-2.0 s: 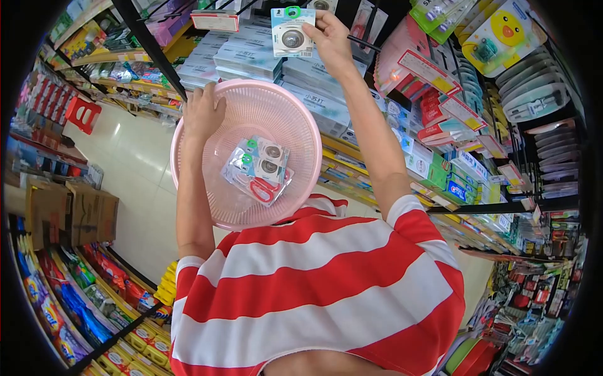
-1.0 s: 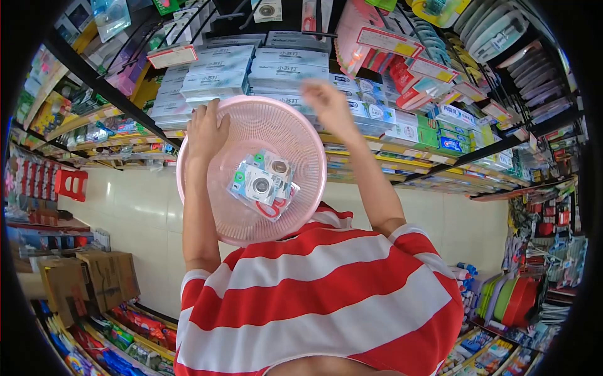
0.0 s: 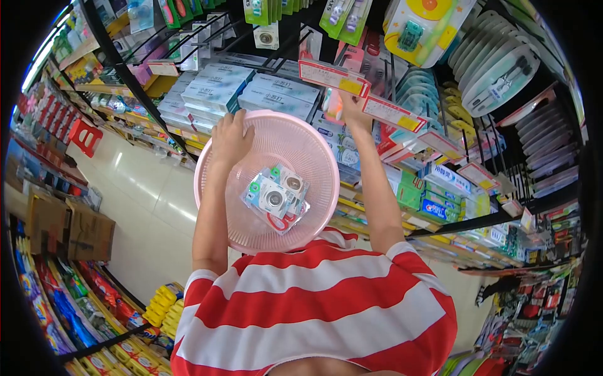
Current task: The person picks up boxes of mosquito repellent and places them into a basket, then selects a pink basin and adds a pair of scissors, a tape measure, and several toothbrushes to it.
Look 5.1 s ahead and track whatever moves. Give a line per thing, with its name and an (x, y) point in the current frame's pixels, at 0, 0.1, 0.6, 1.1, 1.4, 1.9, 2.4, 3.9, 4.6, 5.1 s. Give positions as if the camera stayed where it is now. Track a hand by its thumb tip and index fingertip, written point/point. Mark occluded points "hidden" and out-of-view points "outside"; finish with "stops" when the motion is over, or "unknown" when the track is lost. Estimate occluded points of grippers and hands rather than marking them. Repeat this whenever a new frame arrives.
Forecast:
pink plastic basket: (267, 181) (271, 183) (276, 186) (277, 196) (274, 204) (272, 211) (269, 214) (259, 198) (250, 200) (248, 199)
packaged tape measure: (269, 196) (274, 198) (279, 201) (280, 211) (276, 218) (278, 225) (275, 228) (262, 213) (253, 215) (251, 214)
orange toothbrush in pink pack: (339, 89) (338, 103) (349, 122) (324, 151) (286, 193) (293, 216) (290, 218) hidden hidden hidden
teal toothbrush in pink pack: hidden hidden hidden hidden (342, 74) (342, 74) (335, 76) (280, 193) (267, 202) (265, 201)
left hand: (250, 128)/(242, 112) (254, 130)/(246, 114) (256, 134)/(246, 118) (257, 144)/(248, 126) (253, 154)/(242, 134) (234, 163)/(235, 142) (230, 165)/(230, 145) (237, 143)/(241, 124) (221, 148)/(224, 127) (218, 146)/(220, 126)
right hand: (338, 87)/(346, 85) (340, 92)/(347, 89) (348, 120)/(347, 105) (319, 152)/(316, 134) (287, 195)/(282, 179) (329, 113)/(334, 100) (334, 74)/(355, 67) (267, 180)/(270, 163) (340, 73)/(353, 67) (350, 64)/(355, 65)

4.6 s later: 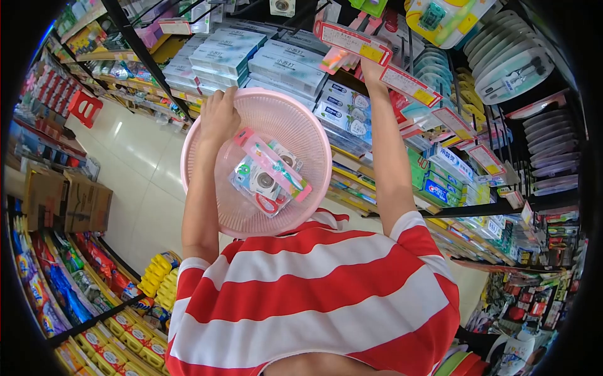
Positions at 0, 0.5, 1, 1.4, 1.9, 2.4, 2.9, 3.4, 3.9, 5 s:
orange toothbrush in pink pack: (347, 45) (354, 47) (360, 50) (345, 97) (280, 165) (277, 168) (277, 168) (280, 168) (295, 171) (277, 168)
teal toothbrush in pink pack: hidden hidden hidden hidden hidden (351, 40) (357, 45) (343, 75) (278, 165) (260, 184)
right hand: (356, 44)/(370, 40) (368, 35)/(372, 37) (378, 42)/(383, 42) (367, 74)/(364, 75) (299, 105)/(297, 100) (358, 38)/(367, 38) (371, 35)/(374, 36) (368, 59)/(370, 54) (289, 111)/(284, 102) (357, 38)/(373, 31)

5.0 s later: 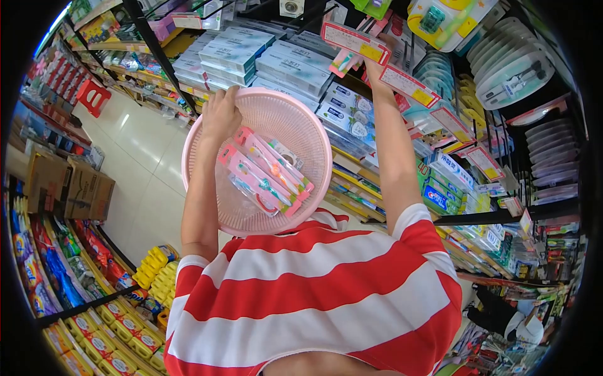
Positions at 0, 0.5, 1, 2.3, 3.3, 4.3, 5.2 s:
teal toothbrush in pink pack: (259, 179) (259, 177) (263, 176) (240, 179) (246, 174) (235, 172) (233, 176)
teal toothbrush in pink pack: (356, 49) (358, 56) (287, 140) (253, 167) (260, 164) (246, 163) (243, 168)
orange toothbrush in pink pack: hidden hidden hidden (364, 50) (271, 141) (258, 163) (254, 167)
left hand: (231, 106)/(235, 87) (232, 104)/(235, 85) (241, 101)/(245, 83) (222, 103)/(225, 87) (240, 98)/(238, 81) (224, 101)/(226, 85) (220, 103)/(222, 87)
right hand: (361, 40)/(378, 35) (373, 46)/(380, 41) (285, 118)/(283, 107) (381, 32)/(385, 32) (268, 109)/(265, 109) (363, 37)/(370, 36) (379, 39)/(383, 41)

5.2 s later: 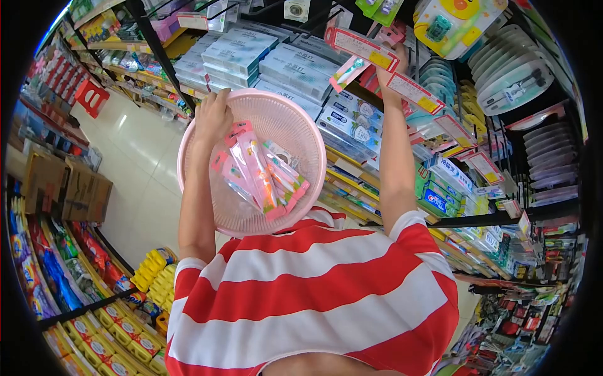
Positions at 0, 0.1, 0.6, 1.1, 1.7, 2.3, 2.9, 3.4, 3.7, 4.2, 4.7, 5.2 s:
pink plastic basket: (252, 163) (251, 163) (255, 163) (251, 164) (248, 164) (248, 162) (247, 161) (248, 159) (254, 157) (262, 156) (255, 161) (246, 164)
teal toothbrush in pink pack: (236, 180) (236, 180) (240, 177) (236, 180) (233, 181) (233, 180) (232, 179) (233, 176) (237, 173) (244, 170) (237, 178) (231, 182)
teal toothbrush in pink pack: (366, 58) (355, 71) (296, 135) (282, 144) (278, 144) (278, 143) (276, 142) (279, 141) (280, 137) (304, 153) (286, 143) (276, 143)
teal toothbrush in pink pack: hidden hidden hidden hidden hidden hidden hidden (367, 58) (321, 115) (267, 165) (261, 174) (255, 175)
left hand: (225, 106)/(227, 89) (225, 106)/(227, 89) (233, 103)/(236, 87) (224, 106)/(227, 89) (220, 108)/(222, 92) (221, 108)/(222, 91) (220, 108)/(221, 91) (225, 104)/(226, 87) (235, 99)/(236, 83) (248, 91)/(248, 81) (235, 98)/(234, 88) (221, 103)/(219, 94)
right hand: (384, 45)/(387, 47) (379, 52)/(380, 54) (289, 106)/(292, 105) (346, 54)/(352, 48) (363, 43)/(370, 38) (371, 34)/(378, 33) (372, 37)/(379, 37) (376, 50)/(380, 53) (337, 95)/(332, 98) (282, 125)/(276, 124) (359, 46)/(365, 39) (368, 39)/(374, 34)

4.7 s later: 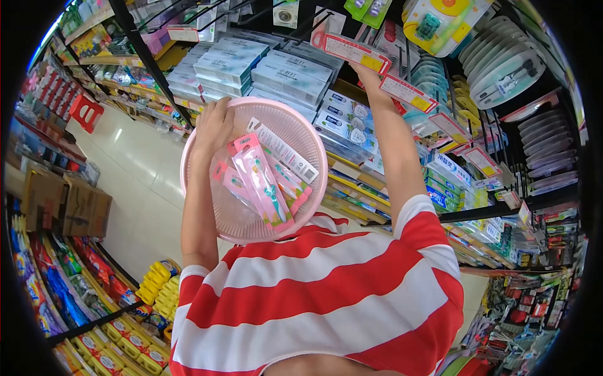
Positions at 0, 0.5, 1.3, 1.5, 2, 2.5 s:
teal toothbrush in pink pack: (237, 188) (231, 192) (235, 188) (234, 189) (234, 183) (236, 175)
left hand: (230, 109)/(228, 98) (216, 114)/(214, 105) (222, 111)/(219, 100) (221, 111)/(218, 100) (225, 107)/(222, 98) (235, 102)/(233, 91)
right hand: (350, 48)/(356, 41) (358, 41)/(364, 36) (356, 40)/(362, 36) (353, 44)/(358, 39) (360, 62)/(359, 56) (370, 66)/(371, 67)

